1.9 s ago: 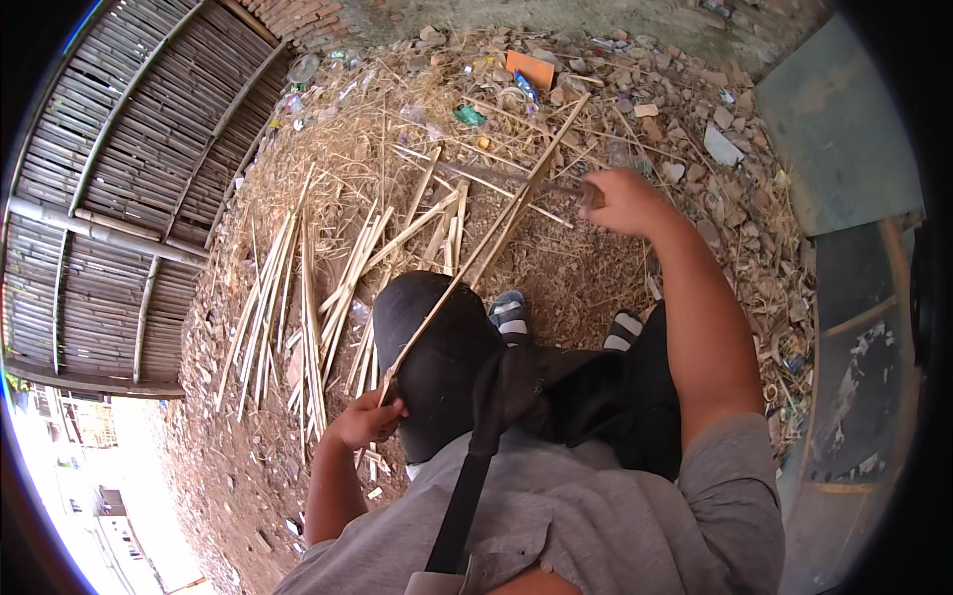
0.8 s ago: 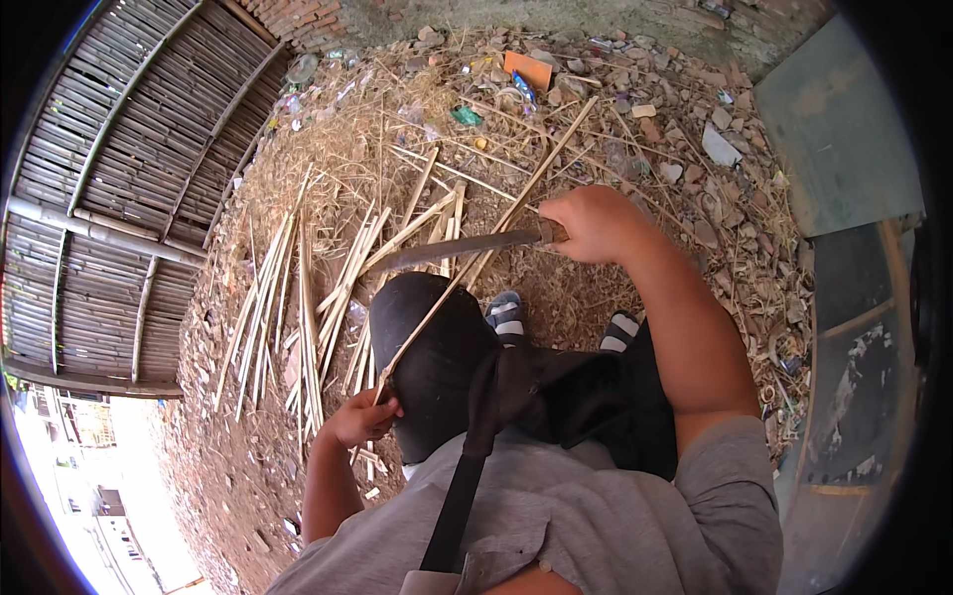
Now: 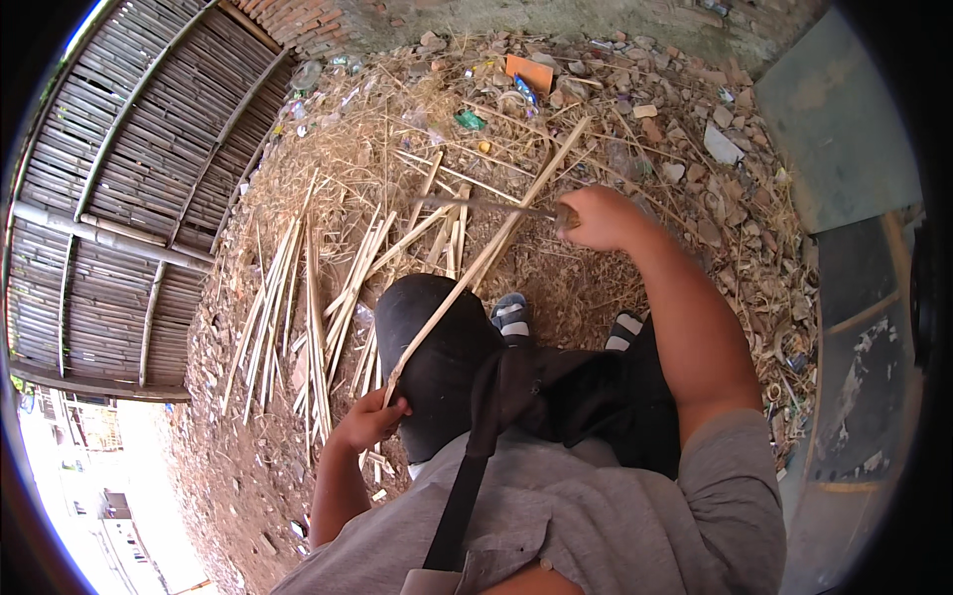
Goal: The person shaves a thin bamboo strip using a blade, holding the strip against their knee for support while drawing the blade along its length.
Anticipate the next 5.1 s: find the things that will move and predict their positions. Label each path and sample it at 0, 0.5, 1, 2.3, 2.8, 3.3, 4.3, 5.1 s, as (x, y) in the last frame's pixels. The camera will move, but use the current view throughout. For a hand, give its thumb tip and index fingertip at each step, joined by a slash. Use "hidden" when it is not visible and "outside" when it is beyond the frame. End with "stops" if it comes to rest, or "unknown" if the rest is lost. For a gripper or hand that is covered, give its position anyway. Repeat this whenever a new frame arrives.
machete with wooden handle: (499, 207) (475, 250) (491, 203) (461, 289) (518, 194) (476, 266) (500, 188) (452, 288)
left hand: (404, 402)/(405, 414) (404, 404)/(405, 416) (406, 405)/(407, 416) (405, 405)/(406, 417) (407, 402)/(405, 414) (394, 407)/(381, 415) (385, 394)/(378, 405) (387, 406)/(376, 416)
right hand: (567, 233)/(570, 221) (561, 250)/(560, 232) (567, 239)/(574, 221) (561, 282)/(549, 268) (599, 222)/(597, 203) (574, 264)/(566, 248) (561, 228)/(566, 213) (540, 269)/(537, 259)

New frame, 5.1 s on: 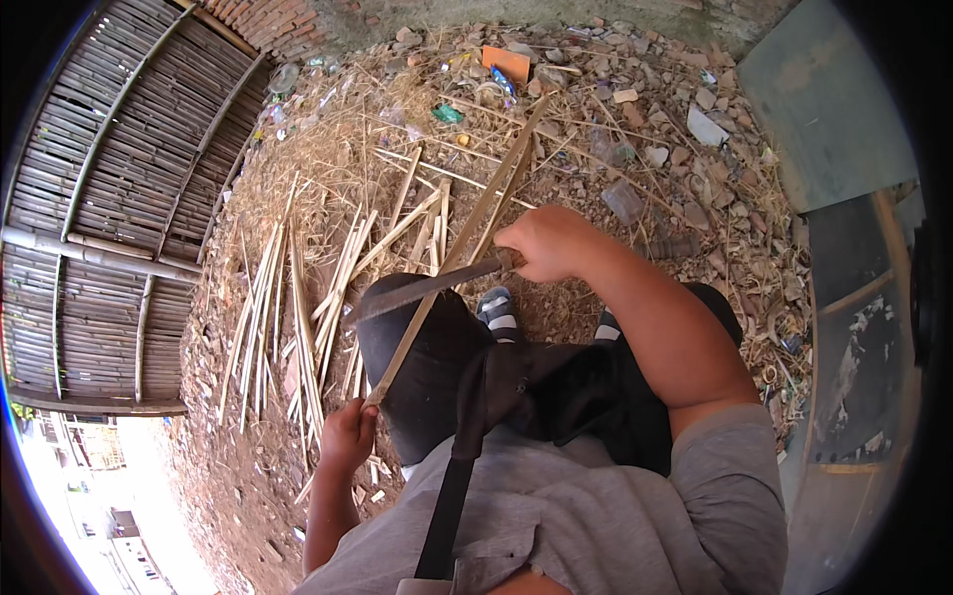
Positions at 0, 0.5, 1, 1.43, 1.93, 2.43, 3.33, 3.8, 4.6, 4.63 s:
machete with wooden handle: (435, 284) (435, 285) (448, 251) (536, 158) (590, 143) (476, 107) (469, 117) (597, 53) (719, 48) (698, 51)
long thin bamboo strip: (429, 297) (428, 297) (432, 290) (437, 284) (436, 312) (408, 300) (394, 160) (525, 110) (428, 61) (414, 75)
left hand: (375, 407)/(365, 417) (373, 406)/(364, 412) (377, 405)/(370, 415) (375, 404)/(368, 410) (363, 406)/(353, 410) (359, 316)/(338, 318) (381, 196)/(369, 133) (604, 271)/(576, 209) (450, 54)/(442, 59) (431, 78)/(425, 86)
right hand: (524, 261)/(520, 251) (528, 264)/(523, 250) (534, 255)/(532, 235) (577, 195)/(578, 179) (593, 171)/(602, 157) (512, 215)/(503, 195) (510, 239)/(520, 216) (557, 159)/(573, 150) (652, 90)/(660, 99) (642, 94)/(652, 102)

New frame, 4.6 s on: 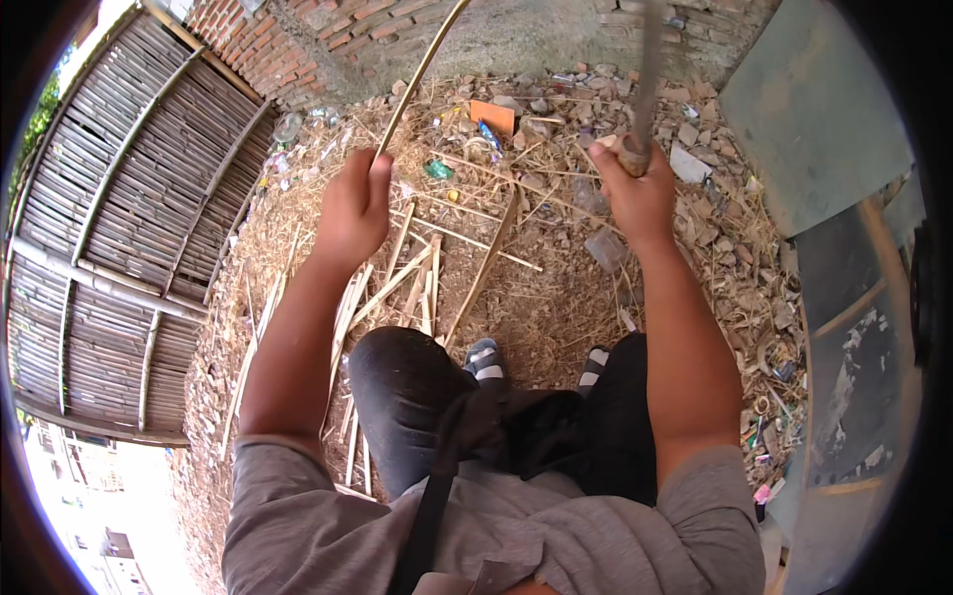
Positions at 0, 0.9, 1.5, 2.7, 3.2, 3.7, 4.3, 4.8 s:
machete with wooden handle: (645, 97) (390, 345) (429, 296) (421, 295) (411, 290) (409, 269) (432, 228) (503, 170)
long thin bamboo strip: (380, 156) (407, 342) (419, 341) (427, 345) (416, 347) (411, 336) (427, 350) (454, 350)
left hand: (394, 159)/(392, 164) (373, 445)/(379, 463) (384, 448)/(375, 456) (377, 453)/(367, 458) (363, 456)/(358, 462) (363, 450)/(359, 460) (375, 473)/(366, 486) (390, 510)/(374, 497)
right hand: (591, 151)/(603, 157) (467, 344)/(462, 329) (495, 314)/(488, 301) (496, 289)/(490, 268) (490, 284)/(487, 263) (487, 278)/(492, 257) (509, 244)/(512, 218) (530, 227)/(534, 179)

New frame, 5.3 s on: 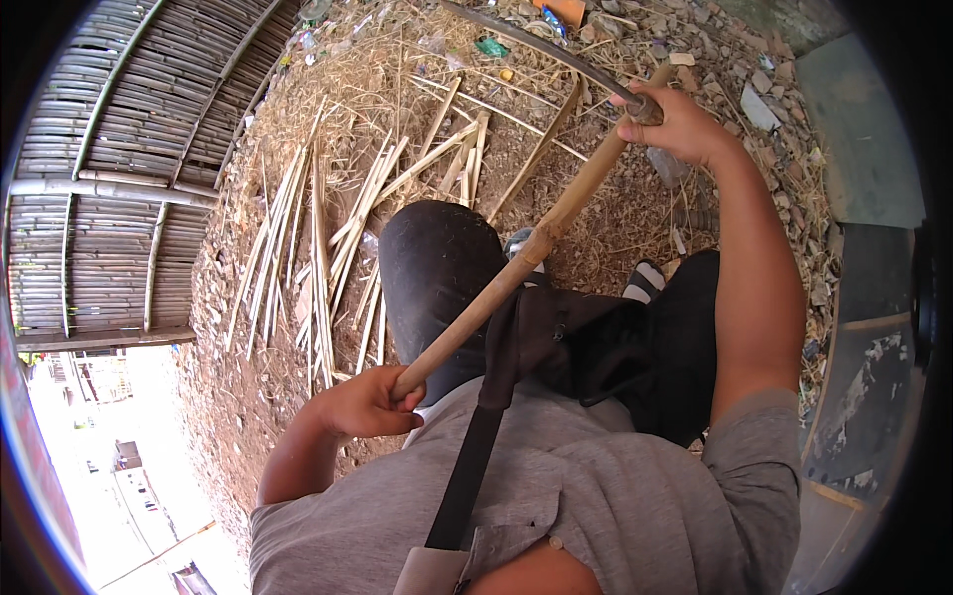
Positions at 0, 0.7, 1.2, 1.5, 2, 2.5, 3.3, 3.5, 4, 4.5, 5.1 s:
machete with wooden handle: (558, 55) (555, 79) (530, 74) (518, 73) (540, 56) (572, 54) (567, 56) (571, 59) (588, 122) (599, 172) (599, 172)
long thin bamboo strip: (539, 241) (510, 180) (401, 22) outside outside (398, 62) (412, 71) (388, 47) (350, 62) (454, 54) (480, 4)
left hand: (419, 425)/(403, 409) (421, 393)/(397, 372) (374, 255)/(385, 259) (373, 181)/(384, 212) (362, 157)/(378, 195) (316, 182)/(298, 193) (329, 190)/(315, 210) (325, 188)/(321, 211) (317, 210)/(324, 236) (373, 229)/(380, 253) (374, 203)/(389, 219)
right hand: (617, 134)/(626, 91) (590, 153)/(600, 148) (570, 151)/(556, 159) (556, 164)/(545, 163) (558, 152)/(564, 144) (591, 133)/(602, 108) (598, 136)/(624, 101) (601, 136)/(626, 108) (617, 173)/(643, 164) (525, 165)/(534, 95) (571, 101)/(571, 104)

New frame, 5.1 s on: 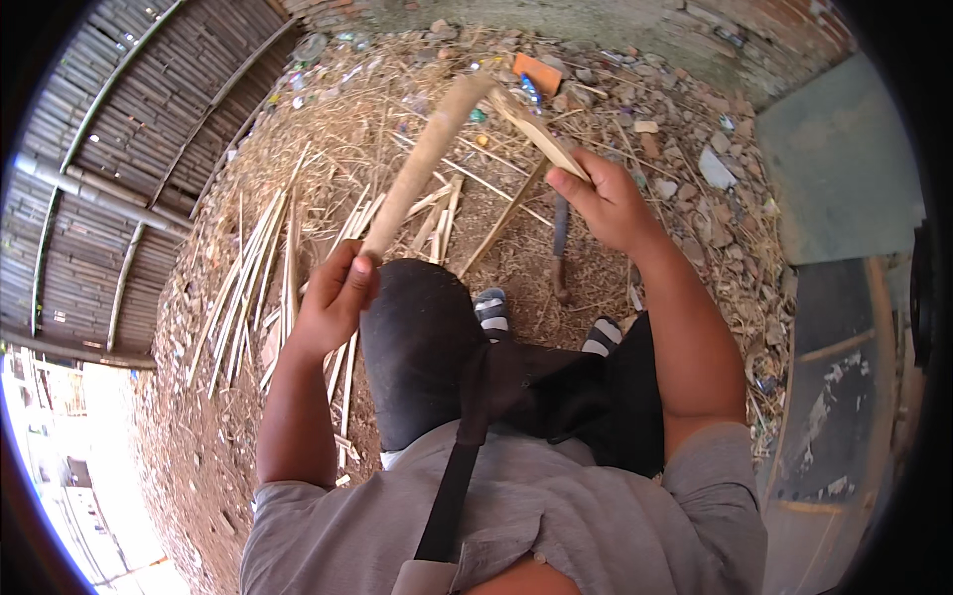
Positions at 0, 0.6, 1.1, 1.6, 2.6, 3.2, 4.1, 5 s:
machete with wooden handle: (560, 245) (560, 245) (560, 245) (560, 245) (527, 210) (532, 212) (491, 166) (746, 321)
long thin bamboo strip: (481, 85) (623, 152) (763, 125) hidden hidden hidden hidden (757, 425)
short flat bamboo strip: (427, 226) (427, 226) (427, 226) (427, 226) (427, 226) (427, 226) (427, 226) (352, 248)
left hand: (371, 255)/(380, 272) (606, 234)/(579, 156) (528, 237)/(524, 184) (344, 290)/(344, 286) (407, 341)/(392, 329) (397, 326)/(379, 313) (433, 317)/(418, 308) (347, 298)/(339, 299)
right hand: (548, 178)/(546, 178) (668, 126)/(616, 88) (744, 167)/(749, 143) (766, 383)/(769, 380) (563, 305)/(563, 290) (562, 312)/(560, 297) (617, 225)/(633, 222) (725, 390)/(721, 398)

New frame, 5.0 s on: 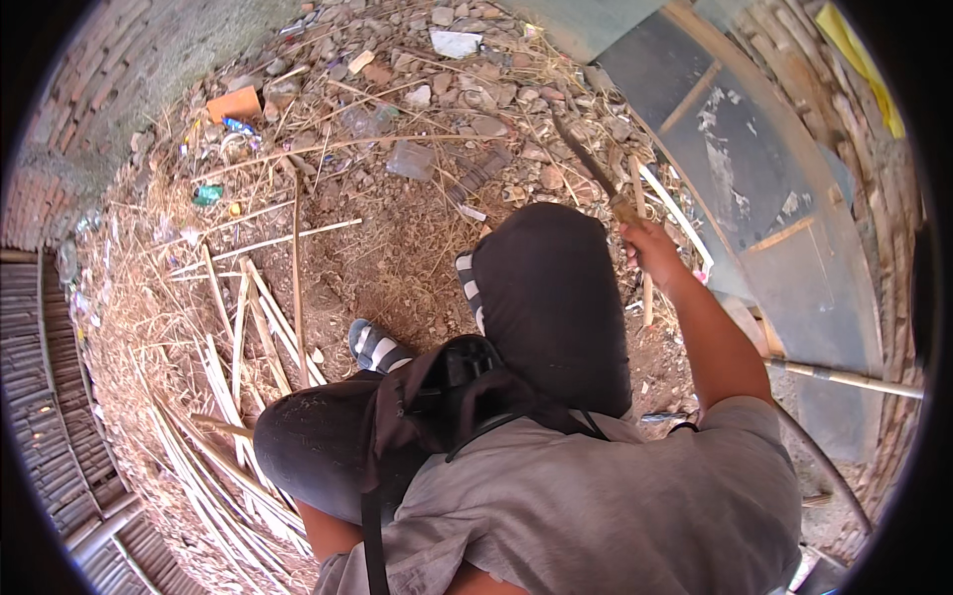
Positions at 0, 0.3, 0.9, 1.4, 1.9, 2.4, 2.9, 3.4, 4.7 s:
machete with wooden handle: (599, 176) (628, 235) (701, 311) (728, 187) outside (230, 231) (260, 164) (315, 109) (300, 410)
short flat bamboo strip: (226, 428) (210, 500) (201, 521) (142, 500) (237, 394) (287, 394) (290, 396) (295, 381) (287, 404)
left hand: (271, 443)/(267, 448) (235, 493)/(231, 500) (194, 522)/(182, 524) (186, 515)/(176, 511) (276, 451)/(281, 456) (319, 448)/(314, 439) (321, 476)/(295, 469) (350, 499)/(337, 505) (340, 498)/(347, 516)
right hand: (622, 226)/(624, 234) (627, 280)/(630, 285) (686, 335)/(692, 337) (683, 252)/(683, 248) (513, 134)/(512, 116) (290, 319)/(297, 296) (297, 287)/(299, 260) (317, 181)/(331, 174) (368, 326)/(356, 311)

